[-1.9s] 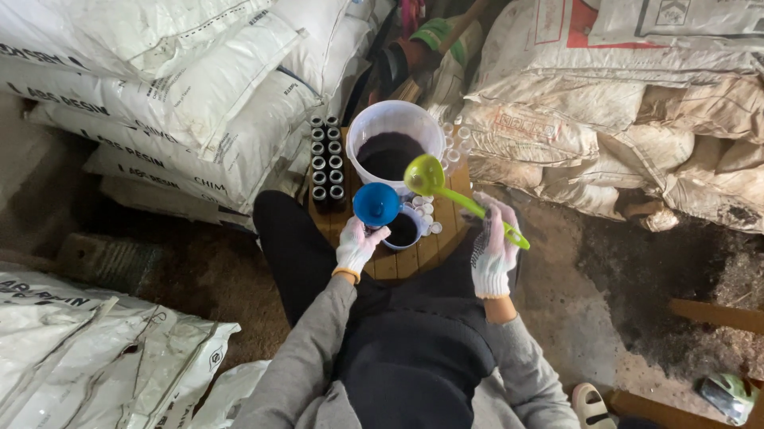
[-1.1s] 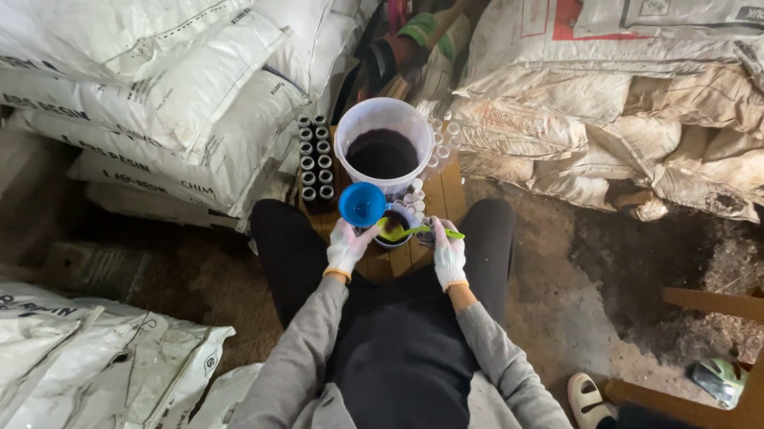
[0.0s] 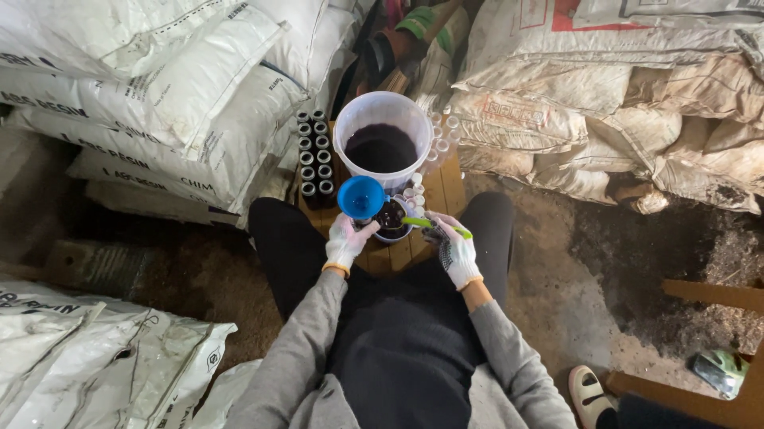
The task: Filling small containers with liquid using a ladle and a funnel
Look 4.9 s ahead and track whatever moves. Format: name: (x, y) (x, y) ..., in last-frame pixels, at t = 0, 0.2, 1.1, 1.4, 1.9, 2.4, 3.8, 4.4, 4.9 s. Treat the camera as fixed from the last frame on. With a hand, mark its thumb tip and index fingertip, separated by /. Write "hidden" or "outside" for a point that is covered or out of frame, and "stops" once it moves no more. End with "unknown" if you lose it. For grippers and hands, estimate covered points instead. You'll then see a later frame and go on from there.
green plastic ladle: (418, 222) (422, 219) (417, 226) (417, 223) (422, 218) (416, 222) (445, 183) (427, 188) (409, 205)
right hand: (432, 220)/(429, 213) (433, 225)/(429, 216) (407, 227)/(407, 218) (429, 214)/(423, 209) (428, 233)/(424, 216) (424, 250)/(418, 228) (482, 179)/(472, 179) (446, 200)/(436, 179) (431, 222)/(417, 200)

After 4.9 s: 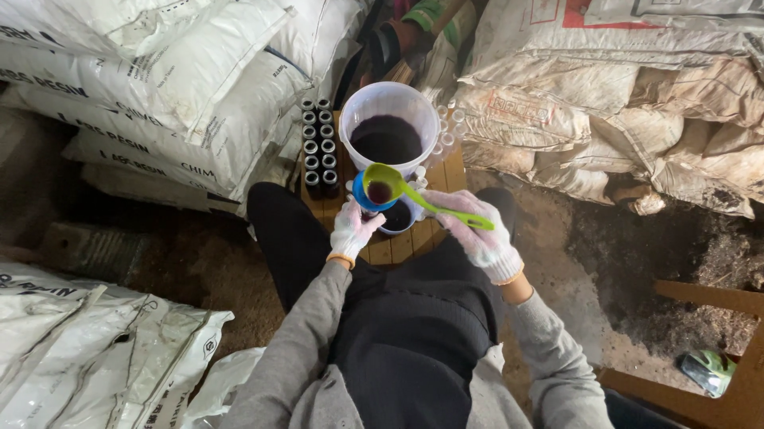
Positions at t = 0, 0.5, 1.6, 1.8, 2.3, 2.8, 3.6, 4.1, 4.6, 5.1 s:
green plastic ladle: (418, 199) (416, 192) (427, 218) (420, 217) (418, 218) (419, 217) (452, 182) (422, 174) (410, 186) (433, 175)
right hand: (440, 216)/(426, 194) (435, 222)/(420, 194) (446, 202)/(440, 205) (439, 203)/(434, 208) (438, 206)/(434, 210) (438, 206)/(434, 209) (491, 179)/(481, 180) (448, 195)/(433, 181) (437, 216)/(419, 198) (452, 200)/(440, 184)

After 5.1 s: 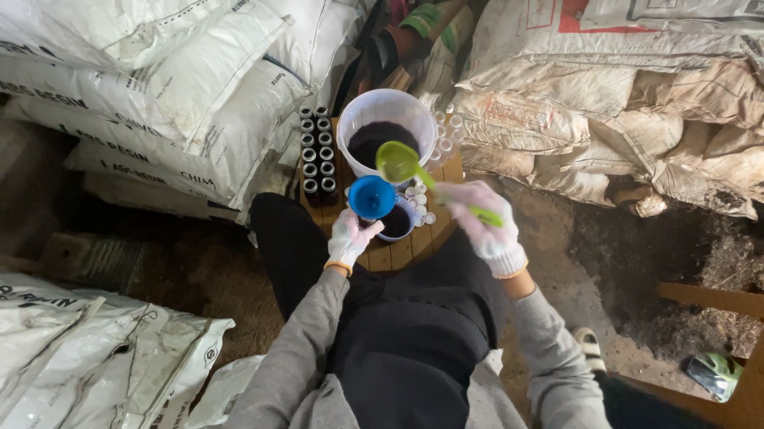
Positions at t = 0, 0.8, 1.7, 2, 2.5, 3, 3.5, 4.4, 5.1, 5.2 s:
green plastic ladle: (429, 182) (412, 226) (414, 223) (416, 225) (453, 195) (412, 200) (425, 192) (405, 223) (420, 215) (421, 214)
right hand: (449, 207)/(436, 191) (425, 220)/(423, 215) (429, 219)/(427, 216) (434, 218)/(428, 216) (490, 189)/(478, 192) (433, 239)/(422, 224) (439, 236)/(432, 218) (401, 234)/(398, 224) (430, 216)/(427, 207) (429, 219)/(425, 209)

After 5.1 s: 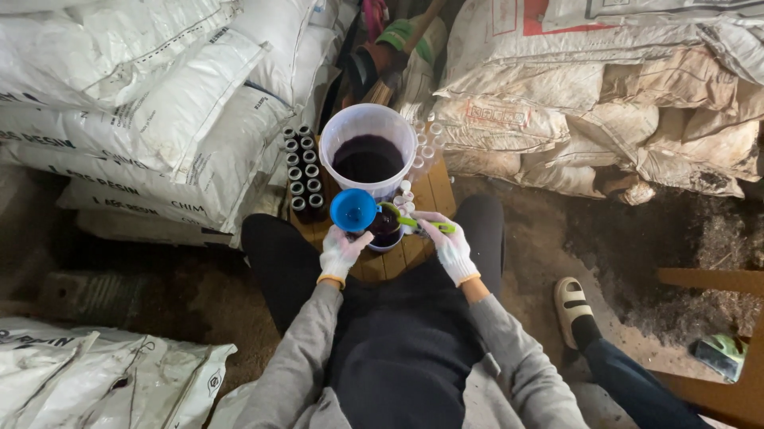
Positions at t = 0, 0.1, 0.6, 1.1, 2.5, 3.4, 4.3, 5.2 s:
green plastic ladle: (407, 222) (407, 221) (395, 229) (399, 231) (395, 234) (407, 232) (401, 228) (402, 237)
right hand: (417, 222)/(413, 214) (415, 225)/(410, 216) (400, 248)/(391, 234) (394, 231)/(393, 226) (393, 254)/(390, 247) (416, 229)/(411, 226) (401, 254)/(393, 240) (399, 245)/(396, 237)

